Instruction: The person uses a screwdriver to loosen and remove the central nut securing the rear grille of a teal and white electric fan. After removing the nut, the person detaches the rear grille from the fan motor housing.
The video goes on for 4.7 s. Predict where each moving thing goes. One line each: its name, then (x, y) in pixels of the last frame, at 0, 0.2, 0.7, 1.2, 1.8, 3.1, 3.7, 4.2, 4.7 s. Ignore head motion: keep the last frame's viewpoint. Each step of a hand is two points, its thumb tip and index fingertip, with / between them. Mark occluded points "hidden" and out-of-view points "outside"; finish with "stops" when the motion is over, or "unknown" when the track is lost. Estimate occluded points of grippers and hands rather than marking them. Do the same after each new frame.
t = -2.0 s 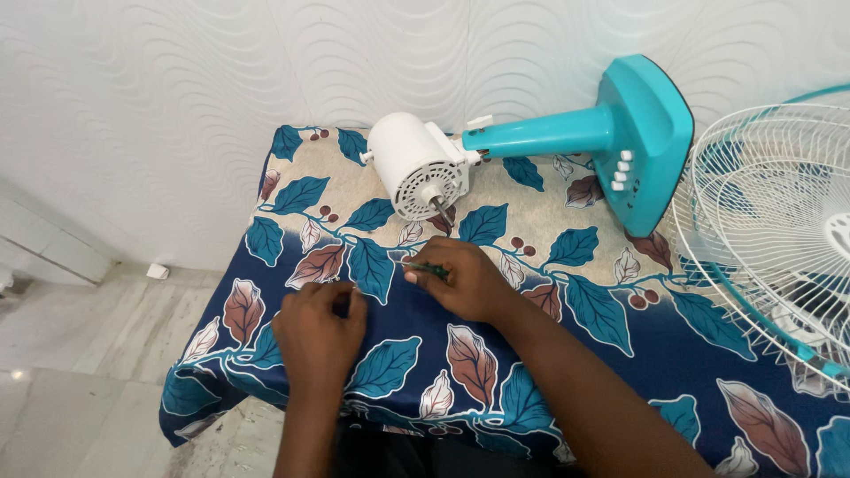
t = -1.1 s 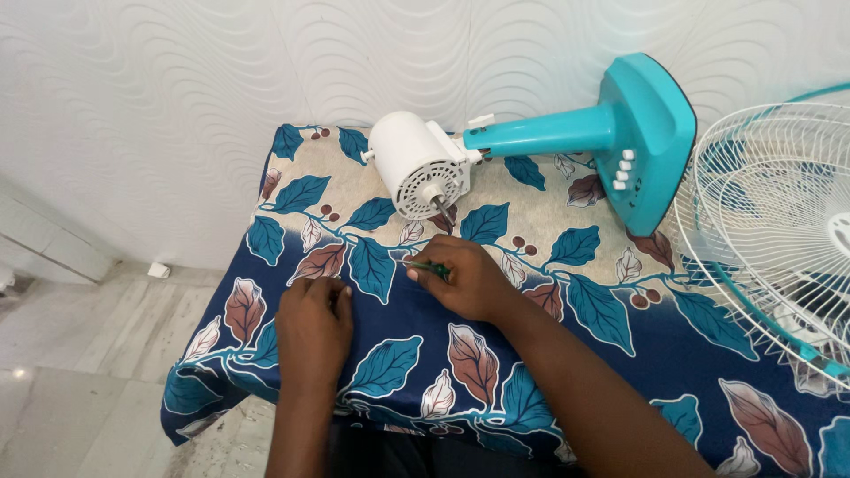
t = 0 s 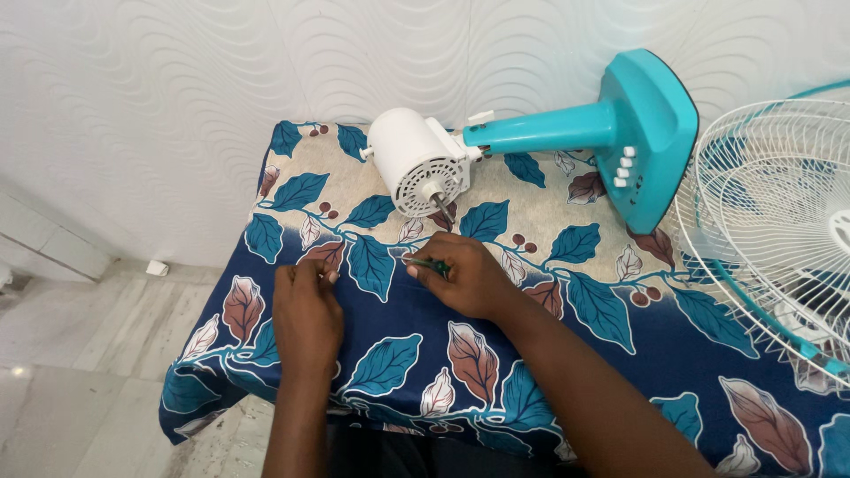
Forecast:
green-handled screwdriver: (428, 266) (428, 265) (428, 264) (430, 265) (457, 231) (478, 212) (479, 209) stops
left hand: (330, 273)/(325, 273) (329, 273)/(325, 271) (334, 281)/(318, 268) (335, 283)/(319, 270) (348, 266)/(326, 252) (459, 185)/(426, 146) (432, 179)/(393, 171) (431, 186)/(396, 184) (428, 176)/(397, 201)
right hand: (412, 274)/(413, 266) (413, 273)/(411, 266) (413, 274)/(413, 265) (413, 272)/(413, 266) (442, 235)/(449, 231) (461, 216)/(469, 201) (461, 213)/(479, 183) (449, 221)/(475, 171) (445, 231)/(480, 171)

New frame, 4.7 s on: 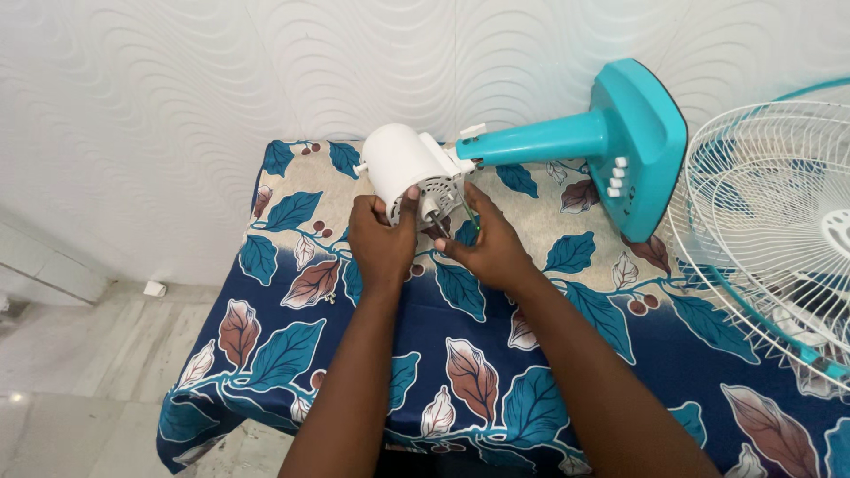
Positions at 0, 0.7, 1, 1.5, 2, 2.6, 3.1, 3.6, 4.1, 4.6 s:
green-handled screwdriver: (471, 216) (465, 221) (473, 214) (477, 213) (477, 206) (480, 208) (493, 202) (496, 201) (498, 201) (504, 204)
round white perforated motor cover: (428, 203) (432, 198) (432, 206) (433, 209) (441, 210) (438, 216) (438, 216) (441, 217) (441, 222) (447, 226)
left hand: (417, 191)/(387, 217) (411, 186)/(387, 216) (417, 192)/(387, 218) (420, 193)/(392, 215) (425, 194)/(395, 214) (397, 188)/(371, 195) (406, 191)/(378, 190) (412, 200)/(381, 192) (425, 212)/(382, 181) (420, 207)/(384, 178)
right hand: (436, 245)/(468, 183) (437, 232)/(451, 213) (434, 240)/(462, 197) (435, 247)/(465, 183) (436, 247)/(466, 178) (456, 211)/(461, 191) (472, 201)/(466, 203) (476, 199)/(471, 206) (479, 200)/(474, 209) (482, 203)/(476, 210)

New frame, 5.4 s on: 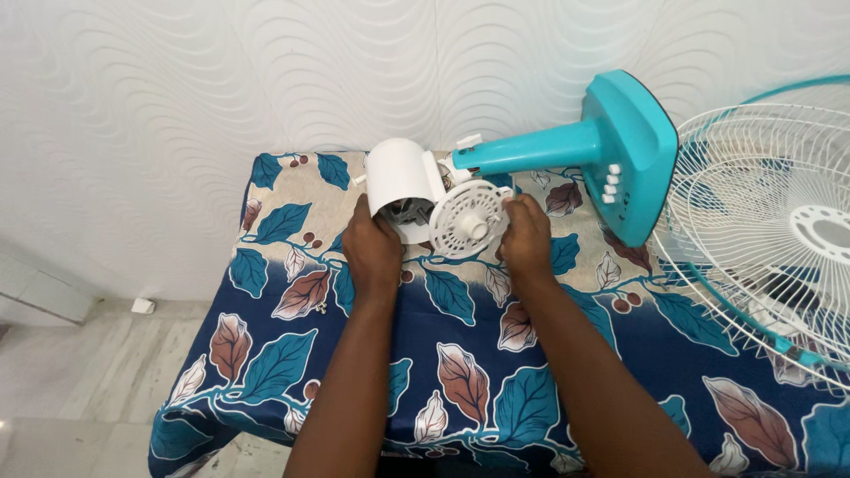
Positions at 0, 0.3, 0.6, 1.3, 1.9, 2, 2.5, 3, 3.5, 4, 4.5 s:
green-handled screwdriver: (514, 194) (550, 193) (545, 185) (579, 198) (629, 243) (638, 251) (684, 293) (679, 295) (530, 228) (442, 207) (431, 211)
teal and white fan body: (527, 150) (491, 147) (491, 149) (507, 149) (507, 149) (507, 149) (507, 149) (507, 149) (507, 149) (498, 147) (500, 144)
round white perforated motor cover: (469, 220) (507, 199) (496, 207) (561, 252) (664, 249) (684, 245) (754, 244) (773, 256) (766, 254) stops
left hand: (376, 214)/(373, 198) (343, 218)/(329, 196) (356, 215)/(333, 198) (429, 215)/(405, 182) (603, 280)/(641, 262) (621, 275)/(665, 253) (705, 257)/(746, 228) (706, 263)/(738, 223) (504, 210)/(508, 192) (388, 200)/(375, 188) (359, 187)/(329, 183)
right hand: (509, 204)/(504, 218) (546, 193)/(540, 202) (536, 185)/(530, 196) (594, 204)/(564, 222) (731, 246)/(678, 210) (750, 258)/(681, 224) (765, 291)/(699, 261) (737, 280)/(690, 269) (531, 223)/(514, 227) (441, 220)/(442, 230) (415, 214)/(413, 214)

